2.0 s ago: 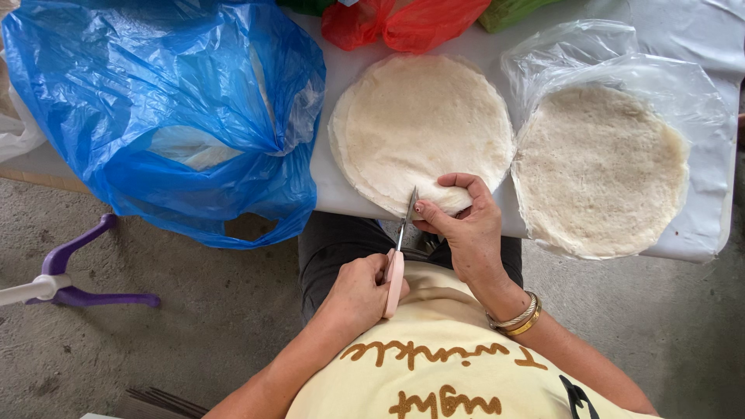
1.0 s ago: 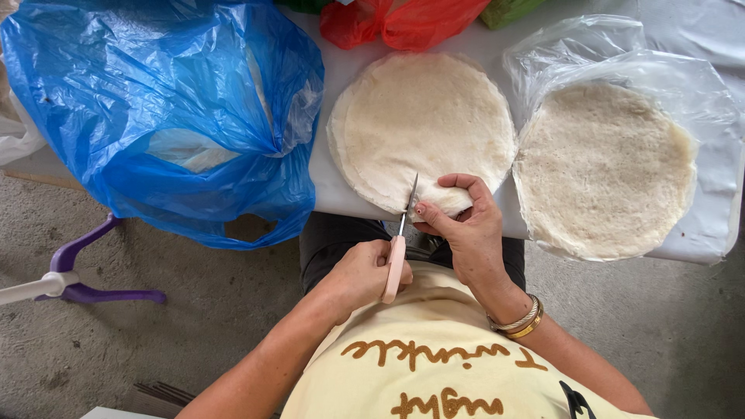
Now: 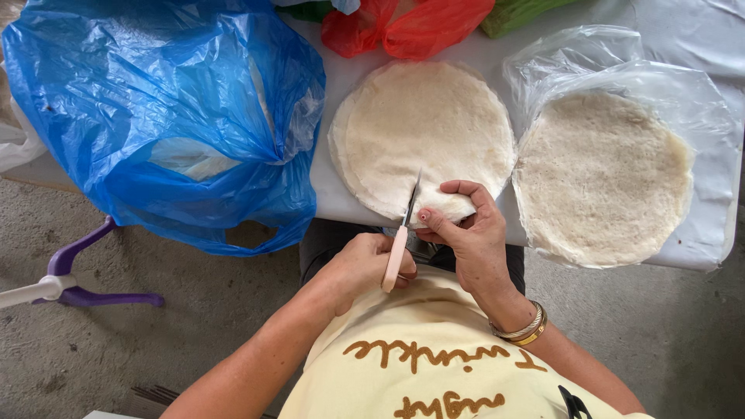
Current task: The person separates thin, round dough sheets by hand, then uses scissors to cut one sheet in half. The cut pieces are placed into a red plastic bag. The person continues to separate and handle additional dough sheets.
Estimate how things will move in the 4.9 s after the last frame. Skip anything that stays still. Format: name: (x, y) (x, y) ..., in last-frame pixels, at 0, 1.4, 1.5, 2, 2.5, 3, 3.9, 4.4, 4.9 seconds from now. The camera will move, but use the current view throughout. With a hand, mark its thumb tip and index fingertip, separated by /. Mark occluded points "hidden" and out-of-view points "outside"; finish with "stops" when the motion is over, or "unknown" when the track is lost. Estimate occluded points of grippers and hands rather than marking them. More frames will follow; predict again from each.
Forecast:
pink-handled scissors: (403, 229) (403, 211) (402, 210) (409, 203) (411, 196) (411, 203) (417, 187) stops
stack of pale dough sheets: (423, 140) (424, 138) (424, 137) (426, 138) (428, 136) (428, 139) (431, 137) (434, 139) (440, 138)
left hand: (412, 266)/(410, 265) (415, 240)/(416, 248) (416, 239)/(417, 250) (422, 228)/(426, 238) (428, 219)/(429, 233) (423, 227)/(427, 240) (426, 207)/(431, 220) (423, 215)/(434, 224) (422, 219)/(428, 231)
right hand: (429, 212)/(443, 190) (431, 213)/(443, 190) (431, 212)/(443, 189) (437, 206)/(449, 182) (435, 213)/(448, 189) (443, 206)/(454, 179) (451, 210)/(460, 185) (455, 202)/(465, 175) (470, 193)/(477, 166)

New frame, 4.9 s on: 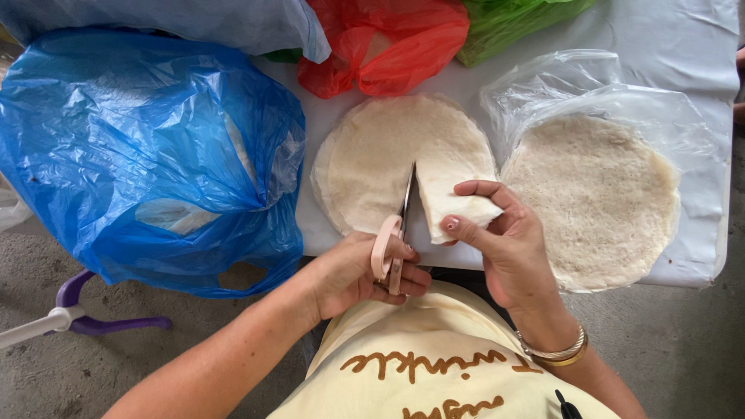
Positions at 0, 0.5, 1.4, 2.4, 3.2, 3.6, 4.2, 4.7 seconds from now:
pink-handled scissors: (400, 219) (404, 202) (404, 202) (406, 194) (409, 179) (410, 174) stops
stack of pale dough sheets: (419, 166) (426, 167) (435, 171) (438, 166) (453, 173) (457, 171) (463, 175) (464, 170)
left hand: (407, 247)/(415, 257) (414, 223)/(424, 235) (413, 223)/(423, 237) (414, 211)/(426, 227) (419, 194)/(427, 206) (418, 186)/(432, 203) (421, 178)/(428, 194) (422, 187)/(439, 204)
right hand: (452, 222)/(459, 192) (454, 227)/(461, 197) (450, 235)/(459, 202) (449, 236)/(458, 202) (452, 240)/(462, 206) (462, 233)/(472, 195) (460, 245)/(471, 208) (466, 231)/(477, 193)

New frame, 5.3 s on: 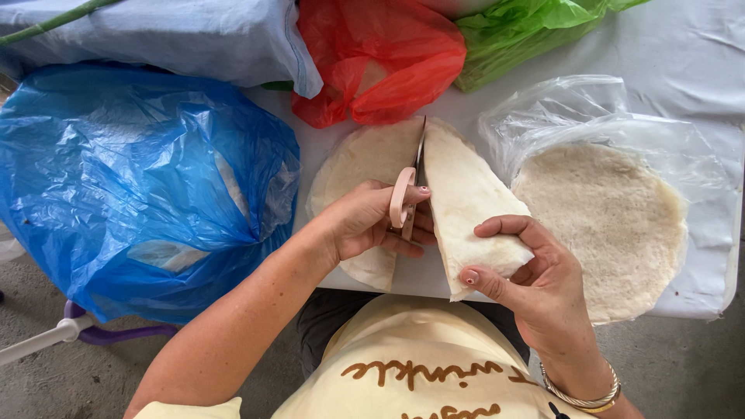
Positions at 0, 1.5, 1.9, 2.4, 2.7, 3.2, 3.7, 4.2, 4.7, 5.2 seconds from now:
pink-handled scissors: (414, 175) (419, 182) (426, 181) (429, 171) (427, 182) (463, 200) (460, 236) stops
stack of pale dough sheets: (471, 204) (497, 201) (504, 205) (516, 214) (557, 237) (684, 246) (465, 318) (361, 219) (373, 202) (377, 204)
left hand: (426, 189)/(435, 207) (431, 196)/(440, 211) (436, 196)/(446, 209) (445, 188)/(449, 198) (443, 206)/(437, 215) (470, 242)/(471, 220) (418, 326)/(434, 250) (364, 273)/(345, 235) (367, 247)/(343, 217) (363, 227)/(326, 179)
right hand: (470, 274)/(481, 234) (506, 262)/(521, 216) (518, 258)/(532, 215) (526, 271)/(543, 222) (608, 278)/(596, 225) outside/(736, 276) (535, 416)/(538, 373) (375, 143)/(378, 107) (407, 123)/(405, 101) (391, 160)/(414, 125)

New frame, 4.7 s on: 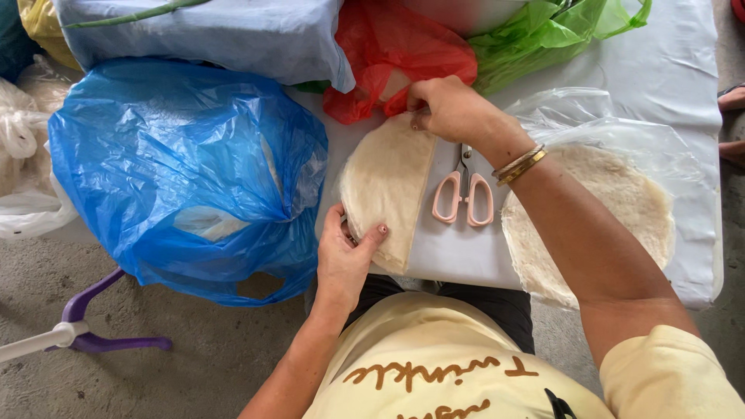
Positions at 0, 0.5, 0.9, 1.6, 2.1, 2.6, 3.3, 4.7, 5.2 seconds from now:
stack of pale dough sheets: (388, 190) (391, 192) (390, 198) (399, 204) (338, 269) (360, 270) (450, 282) (431, 155) (436, 153)
red plastic bag: (398, 61) (398, 61) (398, 61) (398, 61) (408, 64) (436, 159) (442, 152) (432, 136) (423, 129)
left hand: (384, 225)/(361, 202) (379, 211)/(348, 167) (384, 215)/(322, 136) (392, 229)/(382, 198) (328, 265)/(326, 245) (339, 259)/(346, 239) (446, 258)/(458, 246) (390, 123)/(403, 111) (396, 125)/(402, 114)
right hand: (417, 124)/(415, 106) (403, 154)/(422, 128) (405, 172)/(411, 143) (406, 178)/(386, 139) (424, 138)/(415, 115) (446, 247)/(475, 245) (533, 220)/(526, 145) (468, 205)/(499, 120) (506, 157)/(519, 98)

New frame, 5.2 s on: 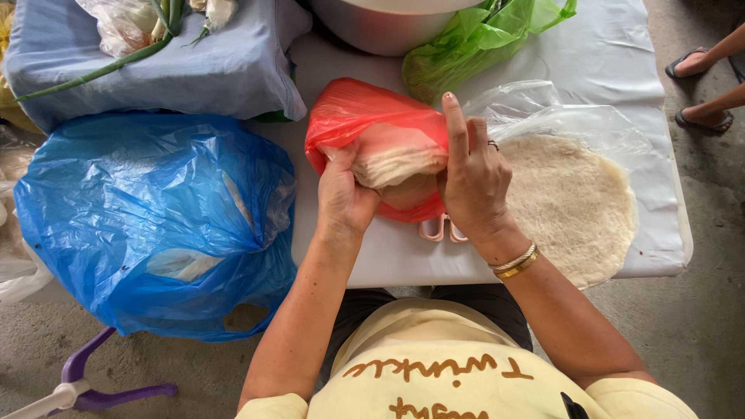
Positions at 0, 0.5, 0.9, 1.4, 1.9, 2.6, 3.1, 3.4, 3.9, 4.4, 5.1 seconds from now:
stack of pale dough sheets: (396, 157) (395, 172) (373, 201) hidden hidden hidden hidden hidden hidden hidden hidden
red plastic bag: (376, 137) (386, 143) (378, 167) (379, 156) (375, 98) (386, 102) stops
round dough sheet: (562, 207) (562, 207) (562, 207) (562, 207) (562, 207) (598, 217) (613, 229) (633, 229) (623, 226) (615, 225) (615, 227)
left hand: (352, 138)/(358, 127) (385, 167)/(362, 138) (325, 207)/(305, 197) (384, 215)/(393, 162) (388, 140)/(381, 85) (471, 202)/(468, 197) (498, 199)/(498, 198) (522, 206)/(524, 209) (513, 204)/(515, 206) (509, 199)/(512, 204) (492, 199)/(487, 204)
right hand: (458, 150)/(453, 95) (456, 164)/(467, 142) (444, 241)/(456, 234) (441, 195)/(444, 149) (429, 185)/(449, 151) (497, 231)/(506, 227) (527, 213)/(524, 206) (542, 212)/(537, 210) (537, 209)/(533, 211) (529, 205)/(531, 212) (567, 214)/(580, 216)

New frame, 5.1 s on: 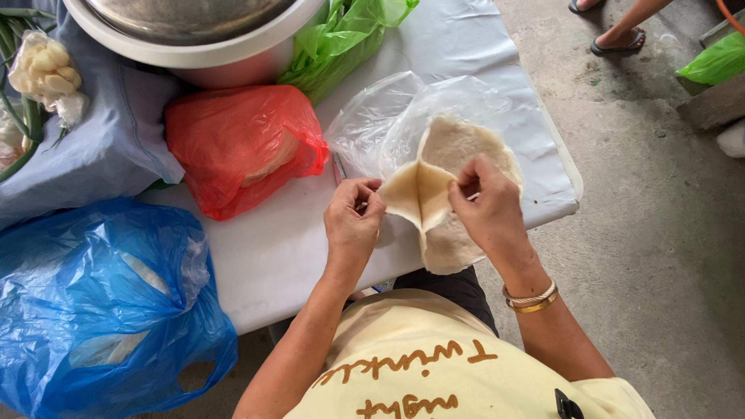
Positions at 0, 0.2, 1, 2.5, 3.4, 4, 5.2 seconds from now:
round dough sheet: (460, 192) (460, 195) (457, 192) (450, 221) (532, 172) (629, 190) (436, 179)
round dough sheet: (400, 193) (407, 200) (397, 192) (401, 227) (429, 178) (452, 177) hidden
left hand: (378, 195)/(375, 201) (395, 206)/(390, 208) (371, 176)/(358, 186) (410, 157)/(403, 147) (408, 129)/(395, 132) (408, 136)/(393, 138) (377, 177)/(379, 155)
right hand: (450, 184)/(459, 182) (426, 184)/(431, 160) (474, 173)/(475, 165) (450, 163)/(440, 138) (587, 136)/(590, 134) (731, 159)/(729, 158) (489, 145)/(487, 143)

